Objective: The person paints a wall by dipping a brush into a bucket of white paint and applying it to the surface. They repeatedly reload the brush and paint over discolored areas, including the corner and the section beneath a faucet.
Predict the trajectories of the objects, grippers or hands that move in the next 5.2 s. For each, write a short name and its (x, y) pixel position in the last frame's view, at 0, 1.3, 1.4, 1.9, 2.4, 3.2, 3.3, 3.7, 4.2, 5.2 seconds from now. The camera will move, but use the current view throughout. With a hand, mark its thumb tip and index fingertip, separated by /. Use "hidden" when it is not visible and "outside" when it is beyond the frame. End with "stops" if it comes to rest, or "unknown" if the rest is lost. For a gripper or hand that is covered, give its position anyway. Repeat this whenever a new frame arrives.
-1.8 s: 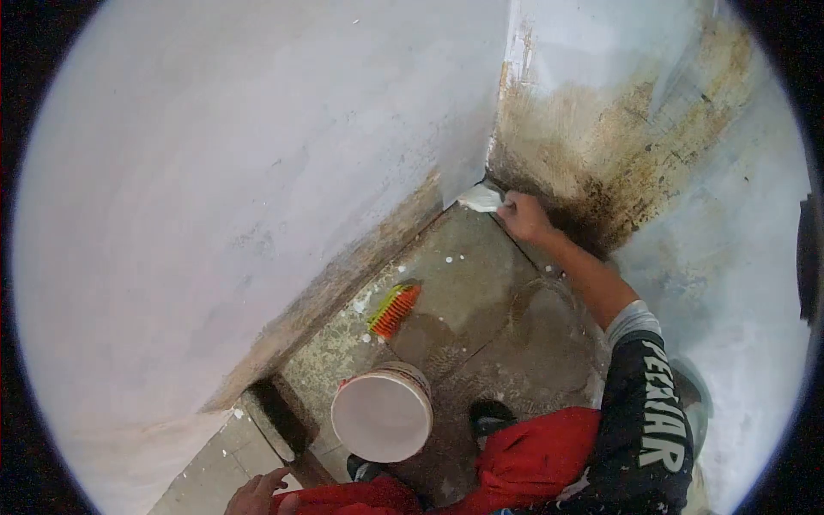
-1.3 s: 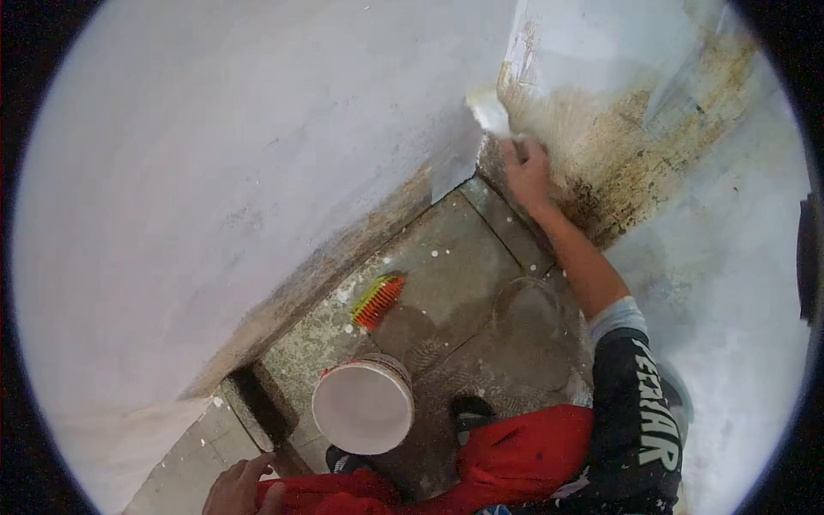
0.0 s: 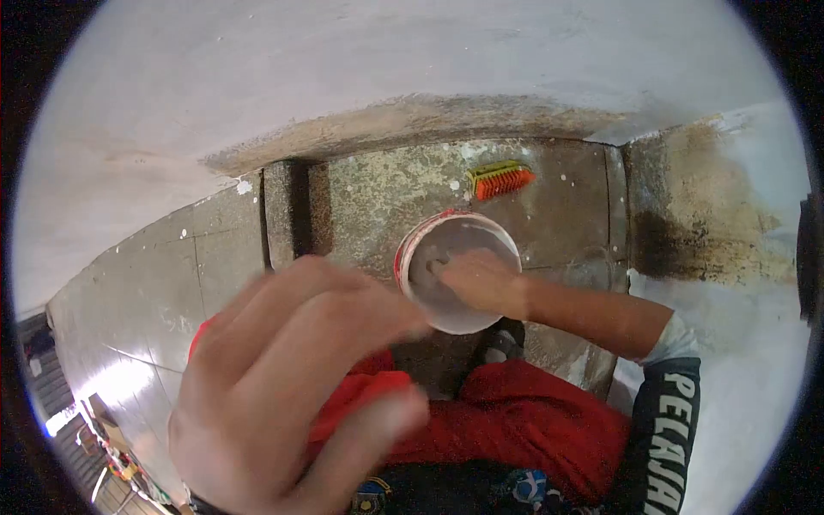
white paint brush: (436, 268) (438, 266) (439, 268) (436, 262) (506, 270) (591, 174) (589, 164) (582, 162) stops
left hand: (414, 428)/(413, 326) outside/(561, 491) outside/(561, 491) (539, 514)/(562, 475) (595, 497)/(593, 473) (406, 404)/(395, 365) (416, 397)/(406, 347) (431, 378)/(416, 321) (427, 370)/(409, 314) (434, 368)/(419, 312)
right hand: (453, 278)/(447, 270) (454, 275)/(444, 265) (454, 274)/(441, 265) (461, 275)/(441, 262) (545, 273)/(531, 275) (596, 186)/(589, 194) (595, 177)/(589, 186) (587, 173)/(581, 182) stops

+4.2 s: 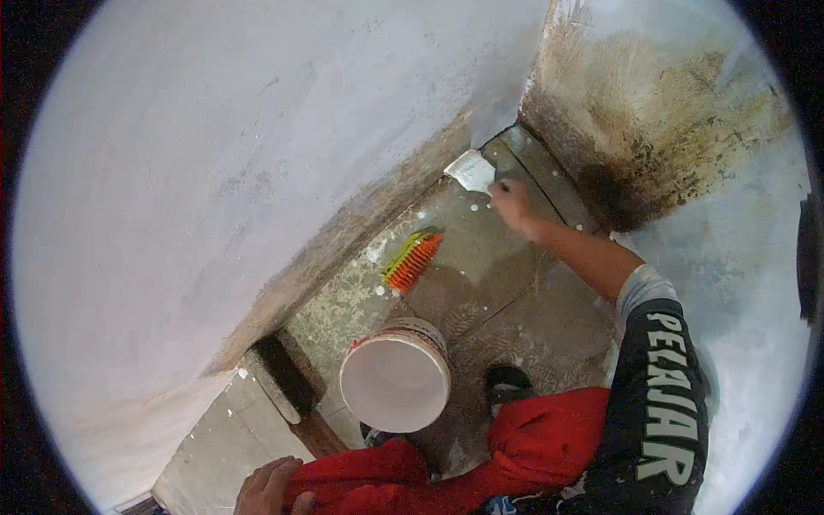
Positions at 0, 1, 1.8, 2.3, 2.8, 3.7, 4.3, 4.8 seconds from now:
white paint brush: (476, 174) (480, 176) (478, 171) (483, 167) (482, 168) (484, 160) (486, 162) (525, 42)
right hand: (490, 183)/(493, 193) (492, 181)/(499, 192) (492, 177)/(496, 186) (497, 176)/(500, 185) (499, 175)/(501, 186) (494, 165)/(499, 175) (497, 169)/(502, 177) (544, 70)/(538, 82)

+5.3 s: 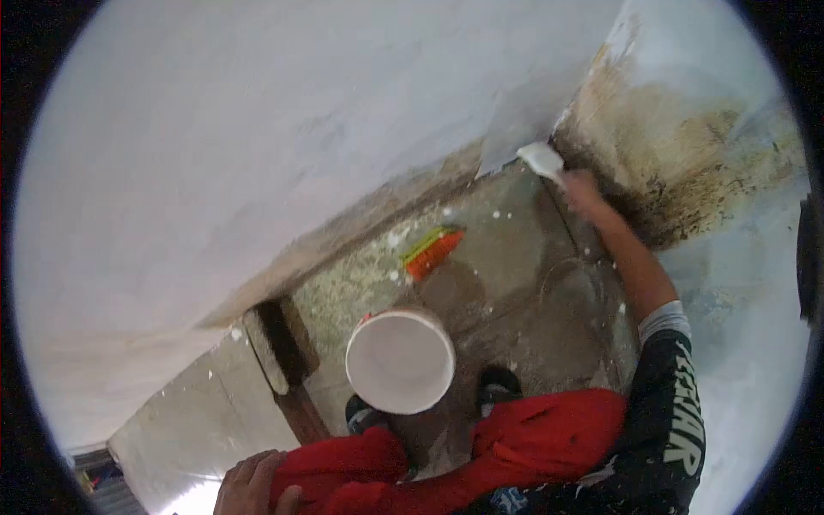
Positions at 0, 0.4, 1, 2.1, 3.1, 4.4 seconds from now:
white paint brush: (545, 162) (584, 98) (428, 327) (389, 351) (415, 358) (484, 198)
left hand: (297, 489)/(285, 457) (300, 473)/(283, 444) (298, 455)/(290, 448) (306, 492)/(291, 460) (314, 469)/(297, 436) (324, 457)/(310, 421)
right hand: (556, 166)/(558, 179) (607, 114)/(603, 124) (470, 330)/(457, 299) (402, 365)/(394, 351) (449, 346)/(460, 359) (498, 202)/(496, 217)

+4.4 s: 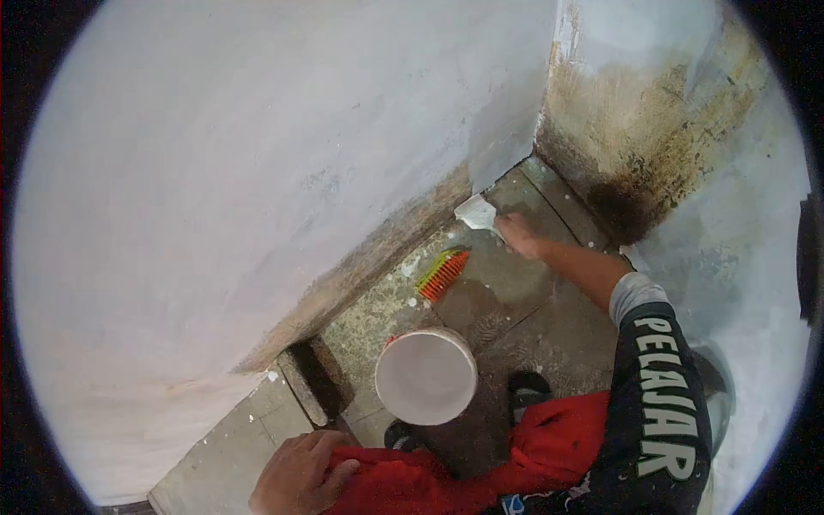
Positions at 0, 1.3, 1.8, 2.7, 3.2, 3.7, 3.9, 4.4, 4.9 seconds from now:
white paint brush: (480, 215) (477, 193) (470, 205) (482, 207) (473, 216) (477, 222) (484, 220) (449, 241) (422, 381)
left hand: (358, 463)/(343, 433) (364, 465)/(349, 439) (362, 464)/(348, 438) (358, 470)/(343, 439) (357, 474)/(341, 446) (356, 478)/(342, 451) (355, 480)/(341, 454) (347, 477)/(329, 453) (352, 493)/(334, 459)
right hand: (493, 216)/(495, 230) (489, 199)/(488, 212) (483, 217)/(486, 224) (494, 208)/(495, 221) (489, 218)/(497, 227) (491, 224)/(499, 237) (492, 221)/(498, 238) (473, 248)/(485, 260) (439, 378)/(441, 370)

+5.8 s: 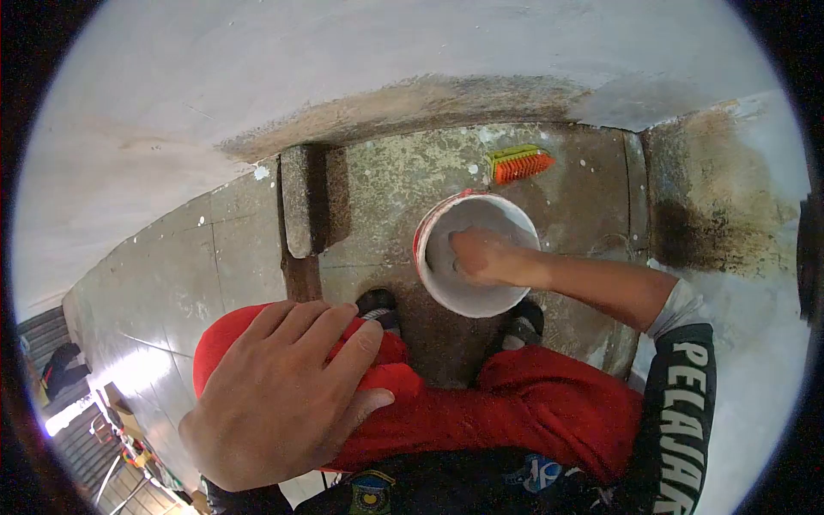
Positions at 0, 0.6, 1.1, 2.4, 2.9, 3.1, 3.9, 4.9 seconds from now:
white paint brush: (457, 261) (458, 259) (478, 255) (576, 146) (592, 149) (573, 158) (562, 150) (544, 151)
left hand: (388, 401)/(371, 327) (396, 398)/(379, 324) (397, 384)/(382, 319) (447, 353)/(436, 296) (454, 350)/(435, 294) (443, 353)/(428, 300) (442, 360)/(421, 310) (441, 373)/(415, 323)
right hand: (462, 261)/(466, 248) (470, 258)/(468, 247) (504, 258)/(509, 245) (585, 159)/(577, 170) (597, 170)/(600, 160) (595, 173)/(592, 157) (580, 171)/(580, 157) (565, 161)/(558, 154)

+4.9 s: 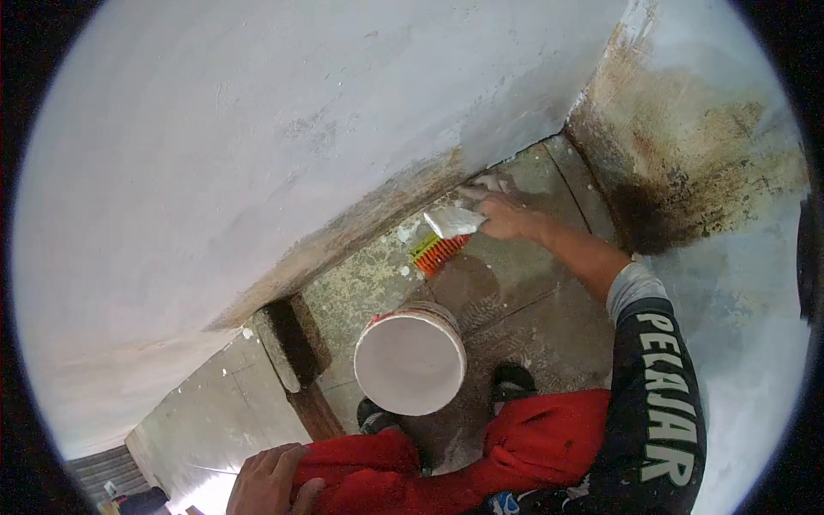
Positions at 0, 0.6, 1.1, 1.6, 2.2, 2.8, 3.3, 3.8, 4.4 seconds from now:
white paint brush: (457, 223) (499, 202) (491, 194) (487, 189) (490, 185) (490, 191) (467, 209) (464, 224) (464, 203)
right hand: (481, 222)/(475, 216) (509, 227)/(518, 216) (501, 210)/(511, 209) (497, 206)/(508, 204) (501, 205)/(508, 205) (502, 211)/(508, 209) (473, 222)/(482, 225) (471, 238)/(477, 241) (474, 216)/(482, 222)

